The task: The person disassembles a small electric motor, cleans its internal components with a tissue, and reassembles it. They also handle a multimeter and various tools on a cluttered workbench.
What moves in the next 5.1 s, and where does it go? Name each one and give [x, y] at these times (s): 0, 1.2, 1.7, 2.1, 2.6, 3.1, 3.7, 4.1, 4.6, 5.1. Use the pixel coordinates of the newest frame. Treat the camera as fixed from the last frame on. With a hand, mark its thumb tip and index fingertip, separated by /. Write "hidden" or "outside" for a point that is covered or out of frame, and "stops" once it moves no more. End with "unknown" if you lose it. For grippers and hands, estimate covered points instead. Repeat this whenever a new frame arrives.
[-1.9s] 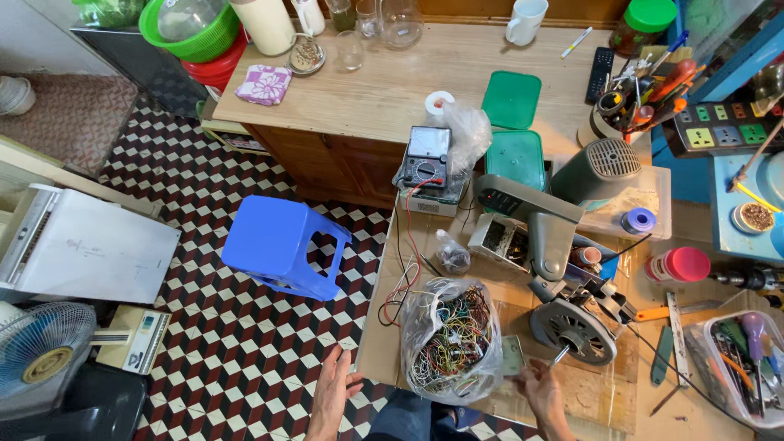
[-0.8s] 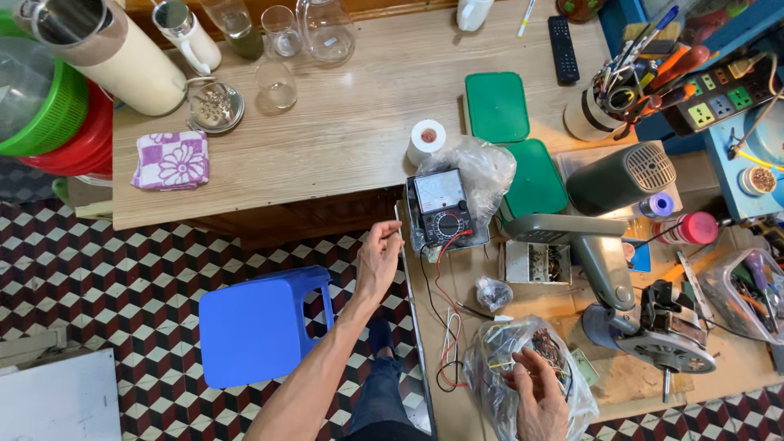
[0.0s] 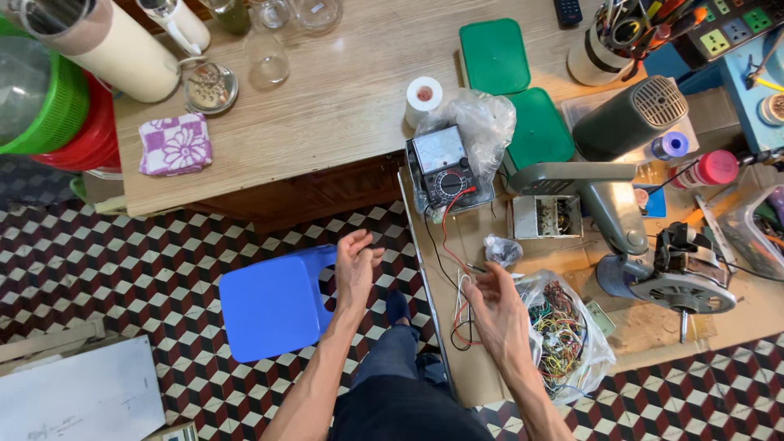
black analog multimeter: [445, 168] [518, 248] [501, 254] [509, 275] [512, 281] [518, 292] [525, 308] [520, 302] [523, 313] [462, 184]
crumpled clear plastic bag: [483, 127] [484, 154] [450, 176] [458, 175] [505, 101] [462, 178] [460, 159] stops
white tissue: hidden hidden hidden hidden hidden hidden hidden hidden [494, 206] [393, 167]
left hand: [367, 251]/[362, 234] [483, 168]/[517, 100] [430, 223]/[466, 198] [444, 190]/[469, 179] [492, 99]/[499, 69] [457, 174]/[469, 161] [494, 230]/[492, 214] [470, 216]/[474, 213] [493, 202]/[486, 199] [388, 163]/[382, 167]
right hand: [469, 289]/[489, 266] [487, 269]/[568, 256] [471, 275]/[546, 261] [476, 291]/[552, 282] [479, 295]/[555, 288] [483, 304]/[559, 301] [487, 314]/[561, 315] [481, 309]/[558, 310] [484, 319]/[562, 319] [433, 219]/[504, 184]

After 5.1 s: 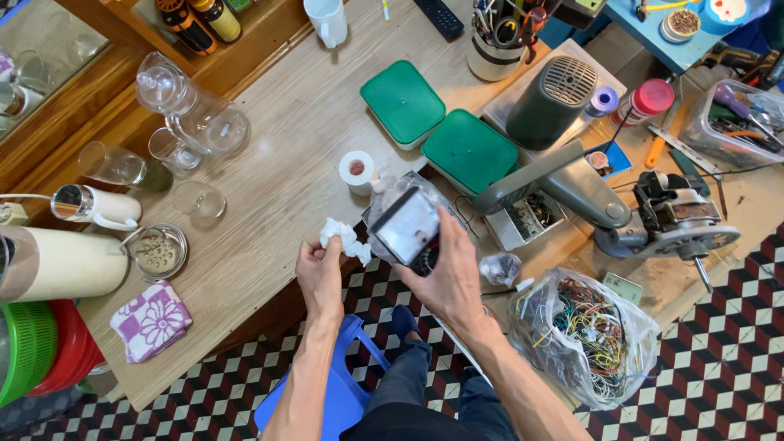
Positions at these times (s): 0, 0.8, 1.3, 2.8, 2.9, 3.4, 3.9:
black analog multimeter: [412, 232] [398, 225] [398, 220] [383, 210] stops
white tissue: [344, 239] [390, 278] [388, 276] [726, 388] [729, 372] outside outside
left hand: [338, 239]/[335, 244] [384, 277]/[381, 284] [382, 276]/[380, 282] [663, 358]/[678, 355] [650, 345]/[658, 340] [745, 278]/[740, 269] outside
right hand: [405, 271]/[451, 209] [398, 259]/[416, 201] [408, 247]/[432, 190] outside outside outside outside

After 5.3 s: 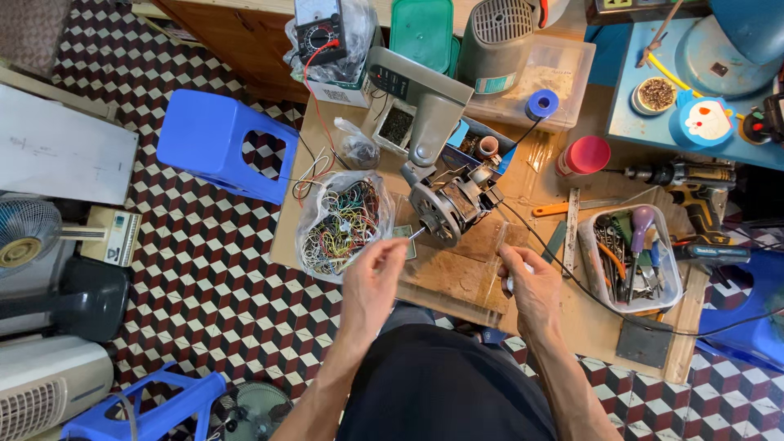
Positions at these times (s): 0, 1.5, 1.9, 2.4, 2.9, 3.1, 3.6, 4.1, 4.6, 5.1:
white tissue: [517, 277] [478, 261] [478, 260] [479, 264] [482, 265] [482, 265] [484, 268] [486, 268] [487, 269] [493, 275]
fan motor on grey stand: [430, 162] [435, 172] [436, 169] [433, 172] [429, 171] [429, 171] [426, 177] [423, 178] [425, 181] [428, 187]
left hand: [407, 257]/[411, 249] [424, 186]/[422, 195] [424, 184]/[422, 192] [420, 190]/[420, 194] [415, 192]/[418, 195] [415, 193]/[417, 196] [409, 200]/[414, 202] [407, 203]/[413, 204] [408, 205]/[415, 206] [416, 211]/[422, 213]
right hand: [506, 250]/[500, 254] [479, 231]/[477, 248] [478, 231]/[477, 246] [477, 235]/[481, 247] [476, 239]/[484, 249] [475, 238]/[485, 248] [472, 245]/[483, 251] [472, 247]/[483, 252] [473, 249]/[485, 254] [480, 252]/[491, 258]

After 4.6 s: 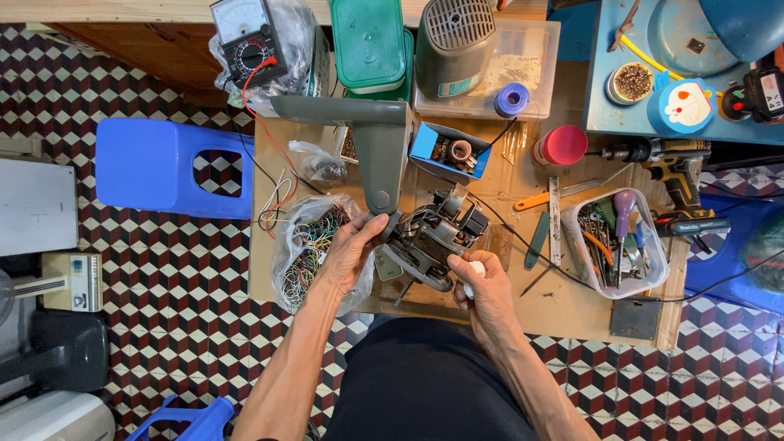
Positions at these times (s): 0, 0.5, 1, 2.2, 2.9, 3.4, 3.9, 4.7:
fan motor on grey stand: [394, 201] [399, 205] [401, 194] [397, 192] [403, 195] [409, 199] stops
left hand: [381, 221]/[389, 217] [390, 224]/[397, 222] [391, 215]/[398, 215] [385, 210]/[393, 212] [392, 214]/[399, 215] [400, 220]/[406, 222] stops
right hand: [456, 260]/[468, 259] [463, 261]/[475, 262] [463, 252]/[475, 256] [458, 247]/[469, 251] [465, 252]/[477, 257] [473, 257]/[484, 260] stops

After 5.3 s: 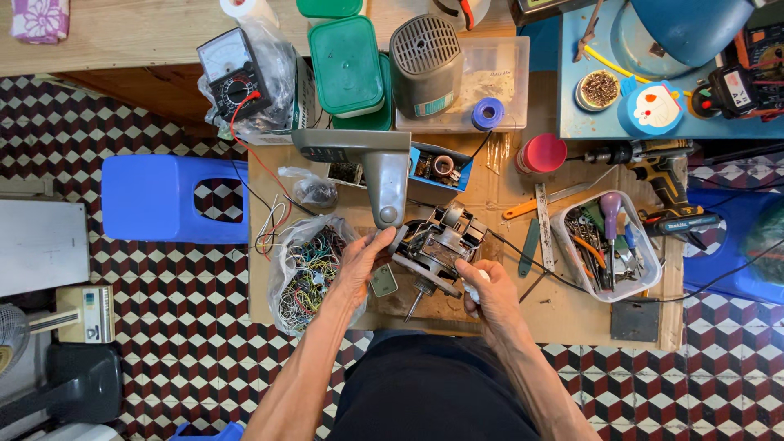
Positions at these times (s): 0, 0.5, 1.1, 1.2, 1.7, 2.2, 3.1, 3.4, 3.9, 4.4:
white tissue: [475, 285] [471, 276] [472, 272] [471, 270] [470, 263] [469, 264] [466, 263] [464, 267] [587, 318] [542, 285]
fan motor on grey stand: [397, 214] [389, 211] [388, 205] stops
left hand: [389, 235]/[394, 238] [384, 232]/[390, 234] [378, 218]/[388, 224] [376, 217]/[386, 222] [375, 219]/[382, 221] [376, 220]/[384, 217] [373, 218]/[381, 218] [374, 222]/[379, 223] [363, 211]/[340, 188] [324, 213]/[317, 198]
right hand: [461, 262]/[469, 270] [457, 253]/[467, 259] [461, 243]/[469, 250] [461, 241]/[468, 248] [459, 236]/[467, 244] [457, 235]/[465, 244] [454, 234]/[462, 243] [455, 243]/[460, 249] [595, 290]/[583, 288] [537, 257]/[534, 256]

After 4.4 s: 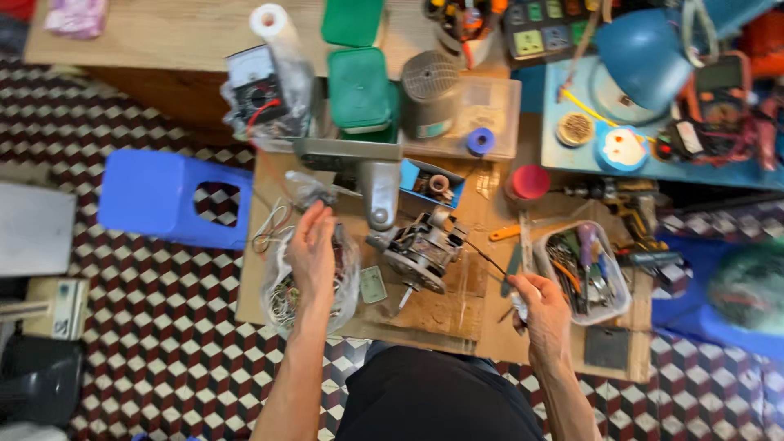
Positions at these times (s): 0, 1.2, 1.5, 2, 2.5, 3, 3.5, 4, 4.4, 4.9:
white tissue: [521, 307] [479, 277] [417, 281] [454, 309] [438, 288] [397, 296] [491, 396] [515, 436] [485, 418] [505, 422]
small pale green tray: [372, 284] [372, 284] [372, 284] [372, 284] [372, 284] [372, 284] [372, 284] [374, 292] [330, 310] [310, 289]
left hand: [327, 220]/[321, 206] [342, 236]/[337, 219] [328, 225]/[317, 205] [321, 129]/[290, 85] [171, 58]/[175, 49] [255, 284]/[250, 278] [396, 286]/[358, 272] [391, 293]/[364, 279] [336, 305]/[337, 295] [297, 277]/[316, 271]
right hand: [518, 280]/[515, 280] [459, 254]/[459, 263] [406, 269]/[402, 267] [429, 290]/[432, 296] [416, 284]/[422, 275] [389, 259]/[384, 267] [479, 352]/[474, 350] [504, 392]/[495, 389] [472, 381]/[463, 381] [495, 386]/[484, 384]

